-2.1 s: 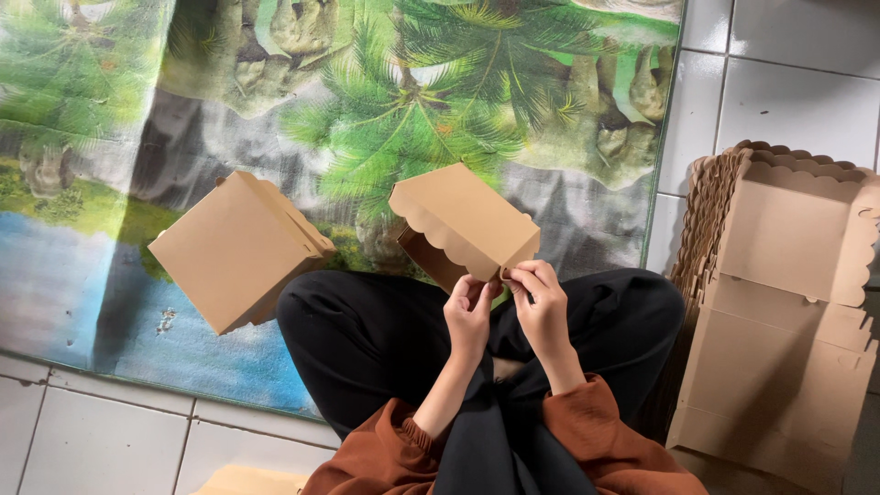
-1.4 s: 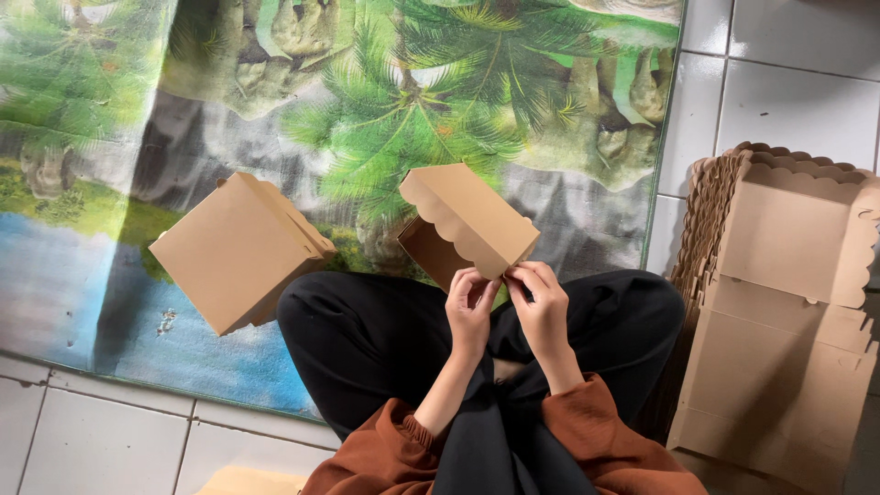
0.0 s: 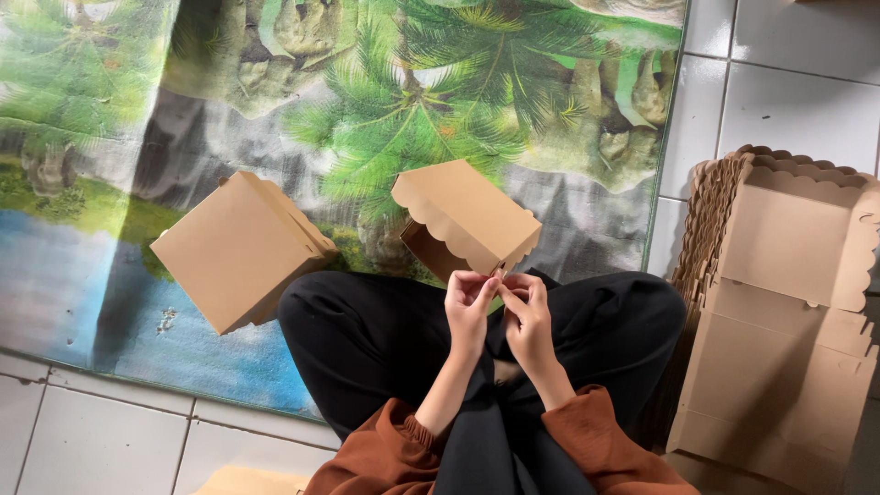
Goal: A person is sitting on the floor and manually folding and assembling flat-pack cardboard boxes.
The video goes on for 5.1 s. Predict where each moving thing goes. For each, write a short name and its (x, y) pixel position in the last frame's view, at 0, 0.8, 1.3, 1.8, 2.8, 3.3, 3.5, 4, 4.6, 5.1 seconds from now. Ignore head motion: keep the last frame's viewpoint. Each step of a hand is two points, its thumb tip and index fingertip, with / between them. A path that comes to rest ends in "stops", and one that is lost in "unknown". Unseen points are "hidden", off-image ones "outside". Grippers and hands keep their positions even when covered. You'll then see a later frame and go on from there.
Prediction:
assembled brown cardboard box: (465, 220) (466, 216) (472, 218) (480, 221) (486, 199) stops
left hand: (493, 279)/(483, 277) (475, 285)/(476, 283) (469, 287)/(432, 271) (420, 211)/(410, 208) (436, 223)/(426, 221) (432, 221)/(422, 224) (435, 222)/(424, 225) (431, 226)/(426, 194) (427, 249)/(431, 202) (418, 248)/(431, 203)
right hand: (511, 293)/(493, 282) (493, 282)/(517, 268) (487, 280)/(519, 264) (485, 284)/(518, 262) (514, 260)/(524, 217) (505, 265)/(519, 220) (509, 264)/(520, 220) (491, 261)/(523, 211) (521, 261)/(523, 213) (523, 261)/(521, 212)

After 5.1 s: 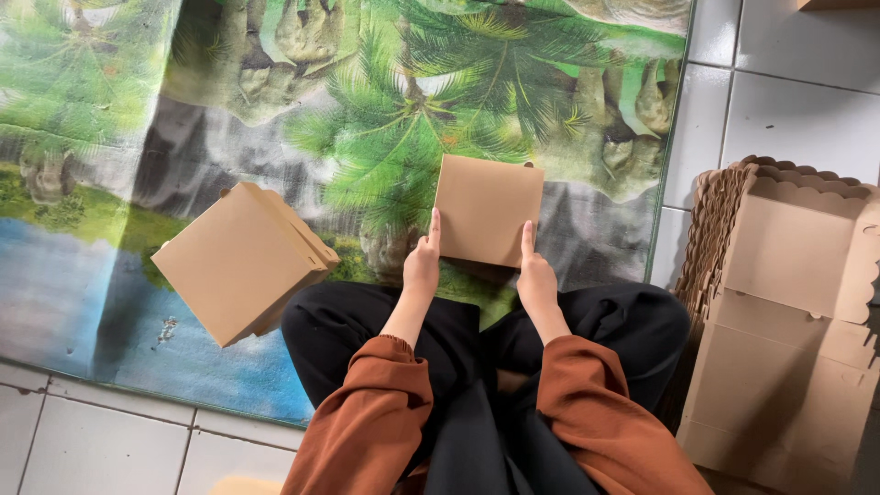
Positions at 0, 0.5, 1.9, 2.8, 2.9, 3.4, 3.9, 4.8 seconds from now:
assembled brown cardboard box: (487, 210) (489, 208) (498, 201) (499, 187) (498, 187) (485, 192) (483, 193) (453, 205)
left hand: (423, 258)/(437, 214) (432, 268)/(432, 234) (438, 255)/(439, 255) (430, 232)/(438, 239) (432, 226)/(434, 234) (434, 220)/(424, 227) (436, 225)/(420, 220) (403, 272)/(381, 245)
right hand: (529, 273)/(528, 224) (540, 273)/(536, 221) (546, 258)/(546, 259) (545, 225)/(556, 224) (544, 225)/(556, 225) (525, 230)/(532, 217) (531, 229)/(528, 224) (513, 251)/(506, 242)

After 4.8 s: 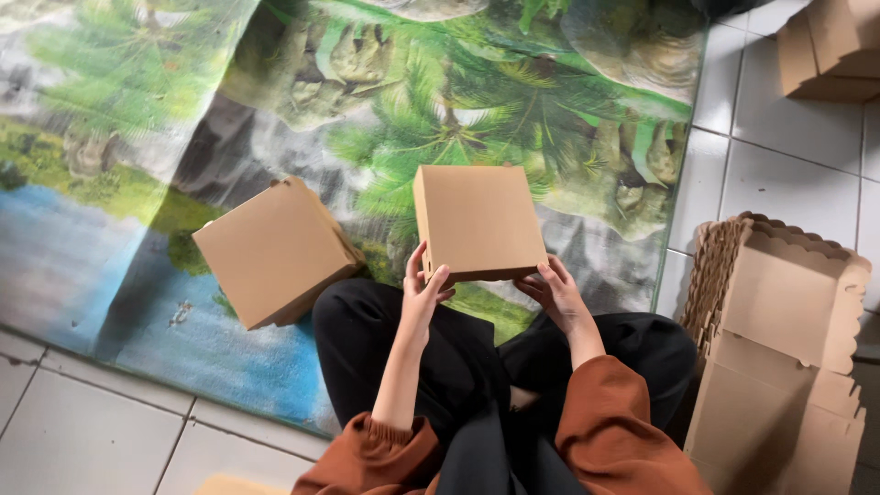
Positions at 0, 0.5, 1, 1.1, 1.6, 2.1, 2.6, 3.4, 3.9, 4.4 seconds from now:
assembled brown cardboard box: (478, 221) (307, 234) (280, 246) (280, 245) stops
unfolded scalloped cardboard box blank: (773, 366) (773, 366) (773, 366) (773, 366) (773, 366) (773, 366) (773, 366) (773, 366) (792, 382) (799, 380)
left hand: (444, 266)/(422, 242) (282, 330)/(236, 314) (257, 324)/(213, 315) (245, 323)/(219, 316) (225, 323)/(174, 322) (235, 325)/(201, 303) (257, 326)/(216, 306) outside (697, 433)/(715, 410) (701, 426)/(710, 403)
right hand: (541, 262)/(533, 255) (366, 256)/(365, 244) (319, 270)/(321, 245) (318, 270)/(321, 244) (310, 278)/(308, 238) (331, 277)/(307, 243) (418, 271)/(403, 243) (765, 452)/(769, 439) (694, 446)/(710, 433) (723, 451)/(718, 439)

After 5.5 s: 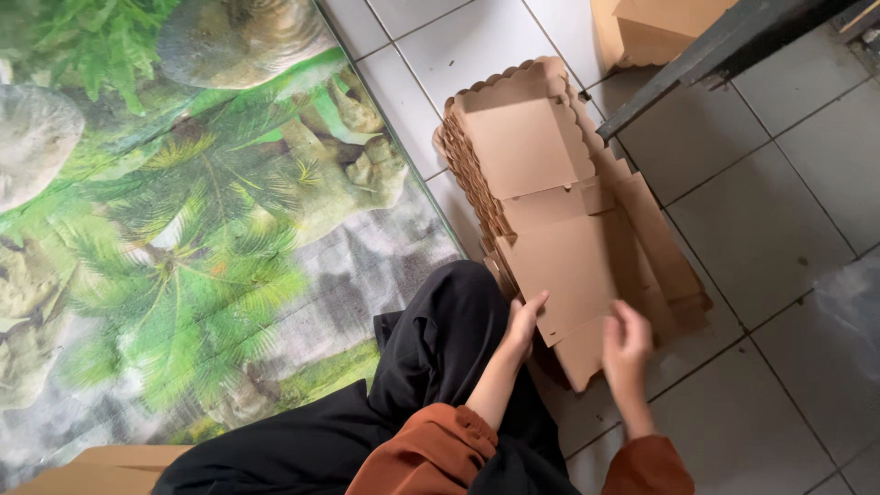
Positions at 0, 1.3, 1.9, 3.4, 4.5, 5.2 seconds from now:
unfolded scalloped cardboard box blank: (553, 220) (382, 241) (224, 267) (229, 259) (223, 263) (215, 272)
left hand: (554, 283)/(531, 284) (305, 333)/(304, 317) (222, 365)/(208, 357) (341, 320)/(334, 300) (332, 343)/(324, 308) (284, 397)/(270, 382)
right hand: (611, 318)/(617, 302) (477, 265)/(518, 248) (326, 306)/(338, 289) (349, 306)/(323, 296) (369, 341)/(348, 318) (365, 341)/(343, 323)

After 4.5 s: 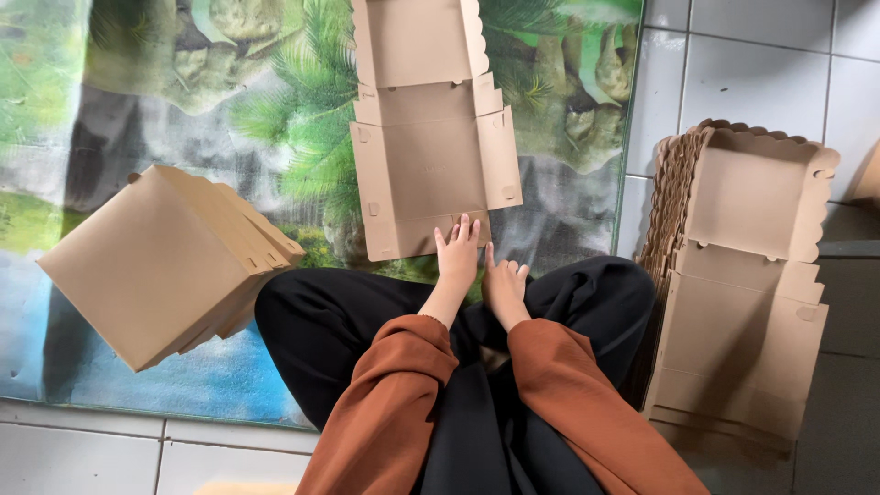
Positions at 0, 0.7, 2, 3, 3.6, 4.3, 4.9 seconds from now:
left hand: (464, 255)/(478, 221) (402, 268)/(399, 248) (408, 278)/(405, 253) (413, 287)/(408, 260) (412, 286)/(407, 261) (426, 280)/(443, 253) (440, 226)/(441, 211)
right hand: (495, 275)/(490, 244) (504, 274)/(500, 247) (411, 267)/(400, 251) (405, 262)/(392, 234) (459, 272)/(427, 251) (472, 255)/(461, 212) (481, 238)/(471, 224)

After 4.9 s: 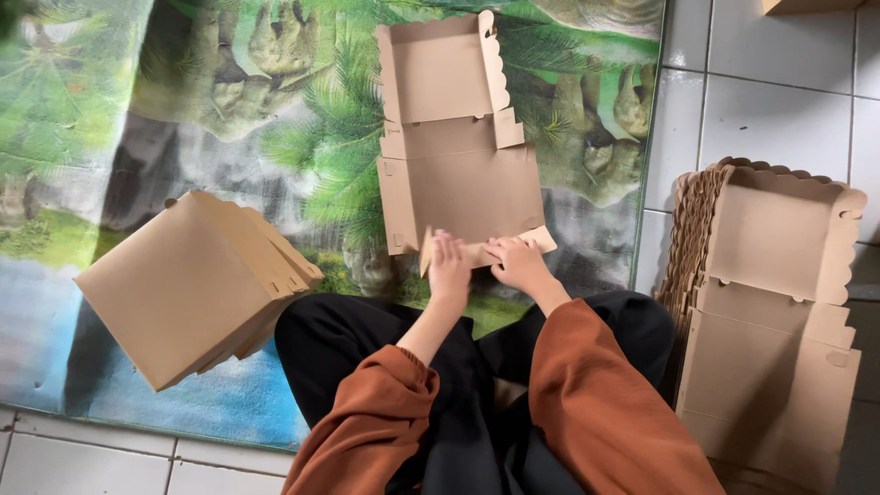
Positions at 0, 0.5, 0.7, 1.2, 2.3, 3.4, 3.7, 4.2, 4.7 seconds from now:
unfolded scalloped cardboard box blank: (457, 151) (457, 166) (458, 169) (455, 170) (454, 176) (458, 173) (459, 171) (455, 180) (439, 215)
left hand: (458, 254)/(458, 240) (454, 275)/(439, 267) (452, 277)/(442, 265) (456, 267)/(426, 262) (464, 285)/(467, 256) (455, 270)/(460, 251) (451, 288)/(446, 280) (481, 309)/(493, 296) (445, 287)/(466, 274)
right hand: (497, 267)/(488, 252) (517, 245)/(512, 243) (513, 242)/(515, 230) (507, 241)/(516, 227) (481, 274)/(472, 239) (532, 267)/(537, 240) (455, 293)/(478, 277) (523, 274)/(538, 235) (564, 253)/(581, 216)

